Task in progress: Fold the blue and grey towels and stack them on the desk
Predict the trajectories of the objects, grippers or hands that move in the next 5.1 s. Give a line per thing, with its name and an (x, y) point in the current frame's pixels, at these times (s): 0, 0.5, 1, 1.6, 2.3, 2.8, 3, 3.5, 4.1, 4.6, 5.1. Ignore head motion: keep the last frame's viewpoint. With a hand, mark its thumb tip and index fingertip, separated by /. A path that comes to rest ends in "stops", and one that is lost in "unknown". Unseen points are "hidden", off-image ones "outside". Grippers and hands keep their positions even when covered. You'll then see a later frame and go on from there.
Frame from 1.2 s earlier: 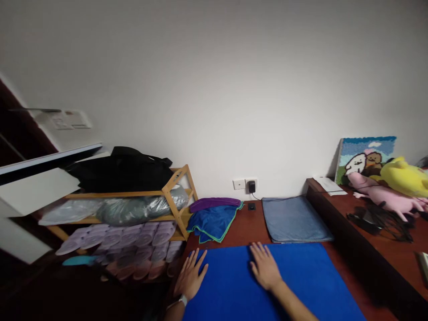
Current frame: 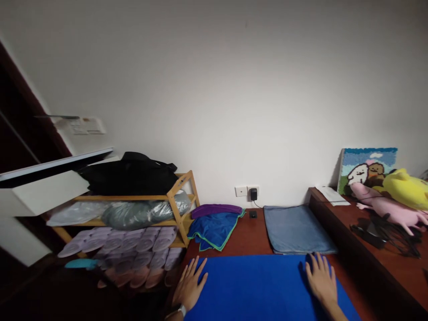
left hand: (206, 272)/(205, 257) (205, 272)/(205, 257) (206, 271)/(205, 257) outside/(207, 297) (203, 318)/(208, 294) (203, 285)/(206, 270) (206, 278)/(206, 262) stops
right hand: (302, 265)/(307, 253) (246, 273)/(247, 257) (317, 271)/(315, 255) outside/(214, 301) (337, 320)/(333, 290) (236, 282)/(239, 265) (234, 275)/(237, 259) (316, 266)/(318, 254) (220, 278)/(221, 262) (305, 273)/(307, 259) (325, 263)/(322, 255)

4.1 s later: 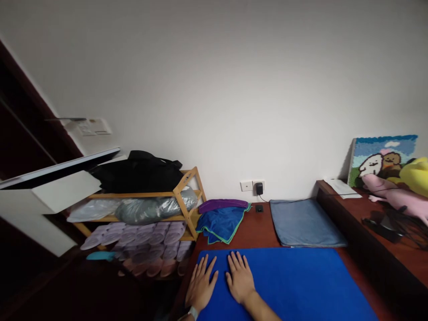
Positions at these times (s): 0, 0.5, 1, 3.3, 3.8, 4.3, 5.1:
bright blue towel: (272, 286) (272, 286) (272, 286) (228, 303) (226, 296) (214, 303) outside
right hand: (228, 270)/(230, 254) (313, 265)/(315, 251) (334, 256)/(331, 248) (200, 261)/(203, 258) (202, 260)/(198, 259) (225, 234)/(228, 233) (336, 246)/(324, 233)

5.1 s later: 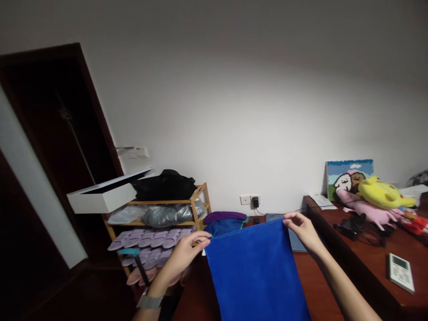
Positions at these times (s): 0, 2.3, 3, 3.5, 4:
left hand: (210, 239)/(211, 238) (227, 296)/(233, 293) (249, 261)/(249, 251) (239, 257)/(240, 249) (263, 265)/(264, 254)
right hand: (284, 220)/(283, 218) (271, 264)/(276, 254) stops

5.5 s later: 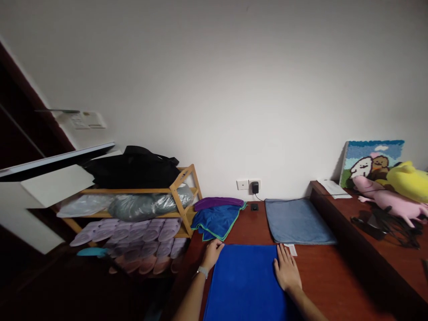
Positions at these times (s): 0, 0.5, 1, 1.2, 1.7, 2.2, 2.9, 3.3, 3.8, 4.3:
bright blue towel: (247, 284) (247, 276) (249, 278) (253, 278) outside (253, 295) (253, 286) stops
left hand: (223, 243)/(222, 246) (226, 245)/(222, 246) (218, 242)/(212, 243) (207, 245)/(202, 242) (187, 257)/(182, 250) (223, 248)/(222, 247) (239, 262)/(238, 248) (237, 258)/(238, 245) (274, 260)/(273, 245) (233, 252)/(230, 241)
right hand: (276, 259)/(278, 246) (279, 247)/(278, 244) (279, 242)/(282, 241) (299, 245)/(300, 246) (367, 272)/(365, 268) (286, 253)/(282, 249) (276, 258)/(278, 246) stops

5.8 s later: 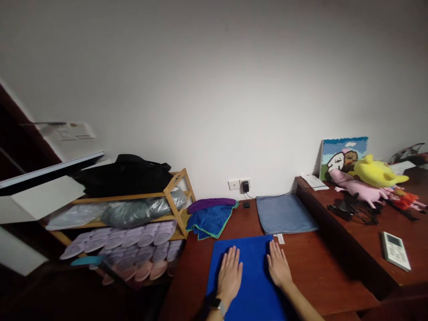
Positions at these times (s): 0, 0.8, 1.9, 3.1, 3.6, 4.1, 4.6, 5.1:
left hand: (240, 261)/(239, 247) (239, 264)/(236, 251) (258, 280)/(257, 264) (262, 302)/(260, 281) (214, 314)/(212, 293) (270, 294)/(269, 273) (222, 297)/(219, 279) (221, 298)/(216, 280)
right hand: (268, 254)/(270, 242) (270, 260)/(272, 248) (272, 278)/(273, 263) (273, 298)/(274, 279) (276, 300)/(277, 280) (276, 302)/(275, 283) (277, 302)/(278, 282) (273, 281)/(275, 265)

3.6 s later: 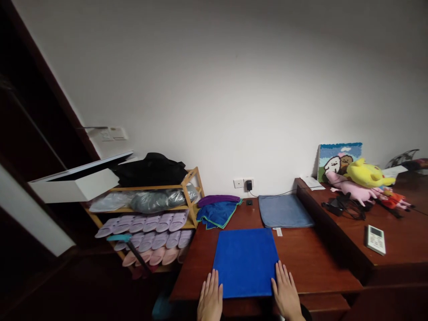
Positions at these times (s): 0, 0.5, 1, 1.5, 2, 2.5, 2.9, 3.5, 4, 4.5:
left hand: (219, 287)/(218, 272) (267, 274)/(267, 257) (227, 275)/(224, 261) (225, 276)/(222, 262) (273, 268)/(272, 252) (226, 263)/(222, 251) (226, 263)/(221, 252) (270, 253)/(269, 240) (228, 250)/(223, 241) (231, 249)/(228, 238)
right hand: (273, 281)/(274, 266) (272, 283)/(273, 269) (273, 282)/(275, 268) (270, 265)/(273, 253) (272, 270)/(271, 256) (271, 266)/(274, 254) (268, 252)/(271, 242) (270, 257)/(269, 244) (267, 250)/(270, 241) (266, 244)/(269, 234)

